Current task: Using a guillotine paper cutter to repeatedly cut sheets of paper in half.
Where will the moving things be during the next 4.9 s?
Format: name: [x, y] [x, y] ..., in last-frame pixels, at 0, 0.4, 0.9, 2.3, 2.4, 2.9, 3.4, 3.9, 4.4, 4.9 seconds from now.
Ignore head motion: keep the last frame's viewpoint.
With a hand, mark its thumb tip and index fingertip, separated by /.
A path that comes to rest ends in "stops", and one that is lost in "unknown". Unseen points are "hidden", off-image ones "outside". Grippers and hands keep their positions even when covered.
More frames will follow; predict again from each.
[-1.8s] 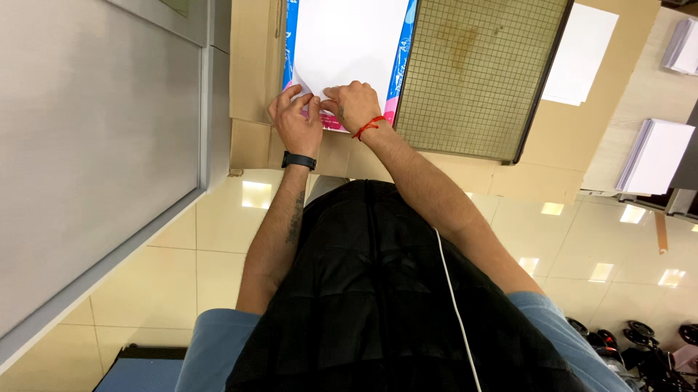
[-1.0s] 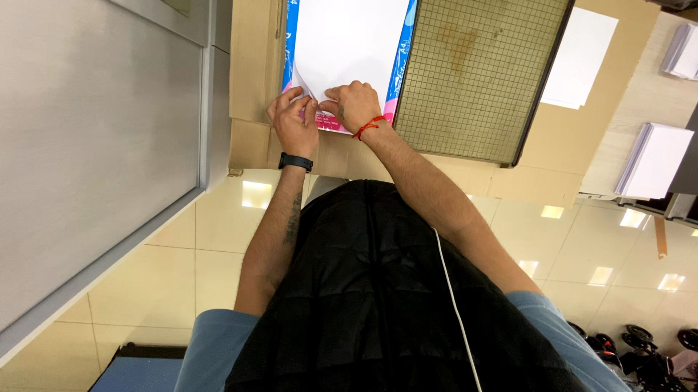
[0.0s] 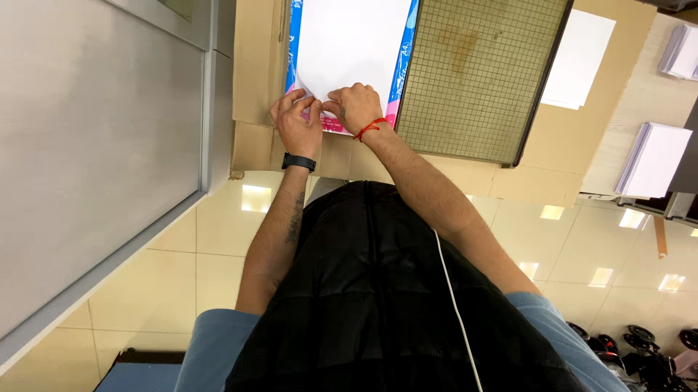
white paper sheets: [349, 49] [349, 47] [363, 38] [484, 104] [480, 97] [443, 86] [504, 89] [542, 63] [544, 55] [549, 52]
left hand: [318, 100]/[315, 100] [326, 102]/[313, 117] [316, 93]/[315, 103] [427, 114]/[428, 106] [427, 113]/[424, 109] [405, 114]/[396, 116] [468, 107]/[451, 107] [497, 73]/[496, 47] [510, 79]/[522, 50] [510, 76]/[524, 48]
right hand: [323, 104]/[328, 98] [339, 107]/[335, 96] [387, 102]/[385, 84] [528, 118]/[526, 112] [520, 119]/[518, 114] [522, 122]/[520, 122] [529, 123]/[531, 128] [523, 101]/[527, 114] [534, 90]/[537, 112] [539, 87]/[543, 109]

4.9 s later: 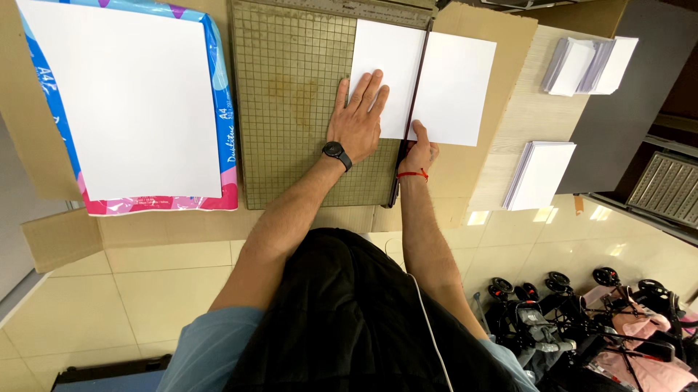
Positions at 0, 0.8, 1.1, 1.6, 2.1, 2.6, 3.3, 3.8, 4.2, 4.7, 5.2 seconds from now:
white paper sheets: [421, 84] [419, 83] [408, 82] [402, 82] [406, 77] [404, 77] [393, 72] [394, 70] [398, 72] [364, 72] [372, 70]
black guillotine blade arm: [443, 3] [443, 3] [443, 3] [443, 3] [443, 3] outside [398, 143] [384, 124] [382, 110] [387, 115] [515, 143]
left hand: [378, 115]/[389, 85] [388, 101]/[393, 76] [388, 89]/[388, 64] [392, 96]/[396, 53] [397, 85]/[400, 35] [403, 81]/[407, 29] [392, 99]/[399, 48] [395, 98]/[399, 46] [401, 98]/[408, 48] stops
right hand: [416, 120]/[426, 139] [416, 119]/[422, 135] [407, 124]/[406, 133] [518, 136]/[506, 153] unknown

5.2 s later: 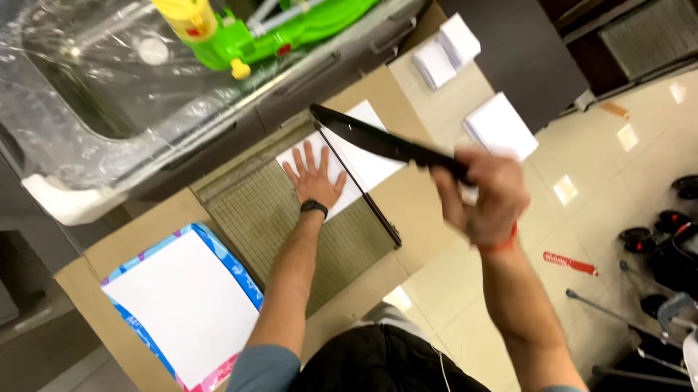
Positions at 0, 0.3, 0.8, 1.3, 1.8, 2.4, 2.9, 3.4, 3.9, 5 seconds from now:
white paper sheets: [320, 173] [322, 171] [321, 164] [321, 164] [329, 166] [355, 142] stops
black guillotine blade arm: [395, 148] outside outside [290, 66] [290, 66] [290, 66] [290, 66] [290, 66] [290, 66] hidden
left hand: [345, 173]/[326, 145] [332, 171]/[315, 149] [317, 207]/[292, 188] [327, 201]/[305, 184] [338, 198]/[314, 191] [368, 220]/[340, 216] [370, 232]/[346, 228] [374, 251]/[359, 240] [316, 304]/[307, 289] [247, 342]/[221, 337]
right hand: [427, 178]/[449, 166] outside outside [348, 118]/[348, 115] [358, 165]/[359, 164] [385, 143]/[386, 139] [397, 160]/[396, 158] [365, 202]/[364, 202] [288, 290]/[288, 287] [255, 318]/[236, 307]

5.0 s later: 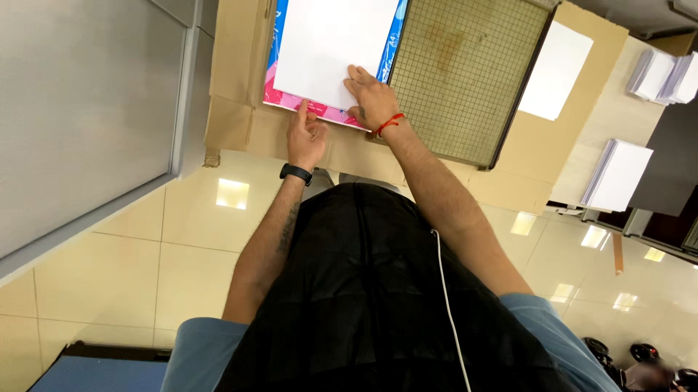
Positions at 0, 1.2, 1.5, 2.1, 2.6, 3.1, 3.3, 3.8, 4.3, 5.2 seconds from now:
left hand: [324, 124]/[305, 99] [331, 128]/[306, 98] [332, 127]/[307, 96] [331, 125]/[305, 95] [333, 126]/[304, 97] [334, 127]/[303, 97] [334, 127]/[302, 97] [334, 127]/[304, 98] [335, 119]/[333, 112] [333, 103]/[333, 105]
right hand: [348, 114]/[348, 88] [352, 111]/[351, 92] [352, 105]/[341, 79] [340, 107]/[339, 70] [341, 107]/[339, 70] [341, 109]/[340, 74] [342, 111]/[339, 76] [345, 112]/[340, 71] [348, 107]/[344, 79] [349, 109]/[346, 83]

